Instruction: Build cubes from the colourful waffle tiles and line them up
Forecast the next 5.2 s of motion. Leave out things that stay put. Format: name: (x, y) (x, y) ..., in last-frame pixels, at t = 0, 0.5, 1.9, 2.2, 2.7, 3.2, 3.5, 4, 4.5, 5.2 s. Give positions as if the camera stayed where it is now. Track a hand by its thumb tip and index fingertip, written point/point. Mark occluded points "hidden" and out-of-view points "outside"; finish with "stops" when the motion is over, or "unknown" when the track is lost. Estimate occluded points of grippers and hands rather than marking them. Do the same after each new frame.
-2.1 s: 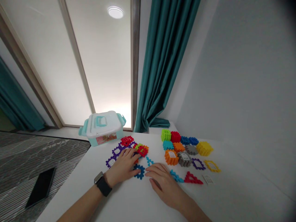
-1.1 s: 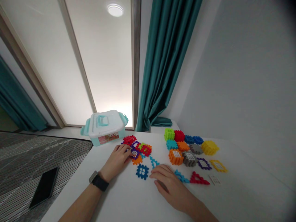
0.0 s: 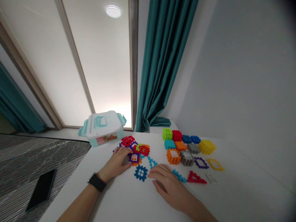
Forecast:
purple waffle tile with white window: (134, 158) (137, 160) (150, 169) (150, 170) (148, 171) (148, 176) (151, 168) (148, 172) (151, 166) (150, 166)
left hand: (129, 164)/(133, 155) (133, 166)/(137, 156) (140, 172)/(145, 161) (143, 172)/(146, 167) (145, 168)/(146, 170) (147, 169)/(146, 172) (149, 181)/(149, 162) (145, 181)/(149, 163) (145, 173)/(144, 167) (145, 171)/(147, 163)
right hand: (156, 182)/(148, 181) (156, 180)/(147, 174) (156, 179)/(152, 167) (156, 178)/(152, 169) (156, 177)/(152, 173) (155, 181)/(147, 174) (158, 176)/(153, 167) (156, 180)/(150, 172) (157, 175)/(153, 164) (155, 175)/(153, 165)

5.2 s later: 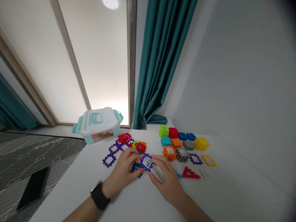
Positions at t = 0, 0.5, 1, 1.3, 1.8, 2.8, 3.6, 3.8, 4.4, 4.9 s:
purple waffle tile with white window: (147, 162) (144, 166) (148, 165) (147, 165) (153, 164) (202, 167) (196, 158) stops
left hand: (141, 168)/(143, 160) (136, 167)/(143, 160) (139, 171)/(143, 159) (142, 174)/(143, 160) (148, 173)/(149, 160) (184, 176)/(189, 171) (178, 178)/(188, 177) (179, 178)/(188, 177) (177, 178)/(187, 176) (178, 178)/(186, 175)
right hand: (152, 171)/(149, 161) (152, 176)/(145, 166) (154, 173)/(149, 164) (153, 173)/(149, 167) (160, 172)/(155, 168) (204, 175)/(203, 168) (199, 164)/(198, 159) (199, 164)/(197, 158) (203, 167)/(198, 162) (206, 170)/(200, 165)

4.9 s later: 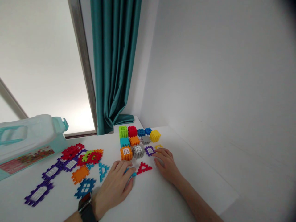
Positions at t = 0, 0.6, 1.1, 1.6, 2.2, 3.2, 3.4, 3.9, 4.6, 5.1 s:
red waffle tile with window: (73, 152) (73, 152) (73, 152) (73, 152) (75, 164) (79, 167) (79, 167) (89, 177) (90, 177) (92, 178)
left hand: (130, 178)/(137, 172) (109, 182)/(113, 179) (61, 173)/(69, 168) (55, 170)/(65, 158) (63, 185)/(74, 170) (66, 179)/(69, 174) (66, 179)/(69, 173) (74, 188)/(78, 185) (73, 189)/(74, 193) (76, 187)/(81, 184)
right hand: (156, 159)/(152, 157) (132, 174)/(125, 174) (95, 188)/(88, 188) (95, 189)/(85, 189) (96, 189)/(87, 190) (96, 189)/(87, 189) (97, 188)/(86, 186) (98, 183)/(89, 175) (98, 181)/(91, 184) (99, 177)/(96, 179)

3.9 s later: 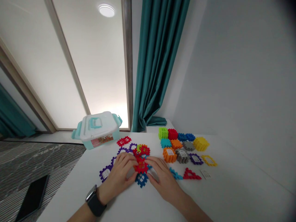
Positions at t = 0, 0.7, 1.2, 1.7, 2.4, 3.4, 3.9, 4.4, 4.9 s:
red waffle tile with window: (141, 165) (143, 165) (145, 167) (145, 168) (143, 167) (143, 167) (146, 167) (146, 169) (144, 169)
left hand: (134, 170)/(138, 168) (135, 170)/(137, 173) (137, 169)/(140, 168) (140, 174)/(141, 162) (137, 174)/(139, 161) (137, 175)/(138, 161) (140, 169)/(139, 174) (141, 172)/(138, 178) (141, 175)/(139, 172)
right hand: (150, 173)/(144, 163) (152, 170)/(147, 171) (153, 167)/(150, 169) (151, 164)/(150, 165) (151, 175)/(145, 169) (152, 175)/(147, 174) (153, 167)/(154, 171) (153, 166)/(154, 171) (154, 174)/(148, 173)

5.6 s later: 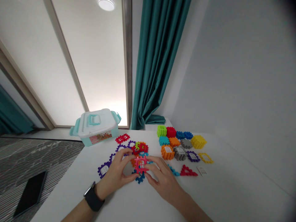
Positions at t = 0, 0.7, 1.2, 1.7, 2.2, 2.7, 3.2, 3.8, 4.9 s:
red waffle tile with window: (141, 163) (149, 164) (165, 160) (180, 147) (178, 134) (175, 127) (173, 128) stops
left hand: (136, 173)/(137, 159) (143, 173)/(143, 159) (158, 168)/(159, 155) (158, 152)/(160, 145) (155, 151)/(156, 147) stops
right hand: (148, 172)/(143, 168) (151, 171)/(147, 162) (167, 167)/(164, 160) (180, 154)/(179, 148) (179, 140)/(178, 134) (175, 132)/(174, 129) (173, 133)/(173, 129) stops

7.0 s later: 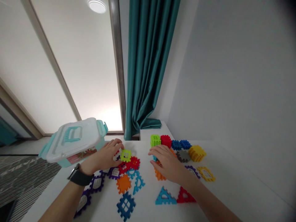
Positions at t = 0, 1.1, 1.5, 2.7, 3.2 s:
lime green waffle tile: (126, 155) (144, 155) (143, 155) (144, 156) (146, 158)
left hand: (120, 161)/(124, 153) (138, 161)/(138, 156) (135, 155)/(136, 156) (139, 165)/(140, 153) (141, 162)/(141, 161)

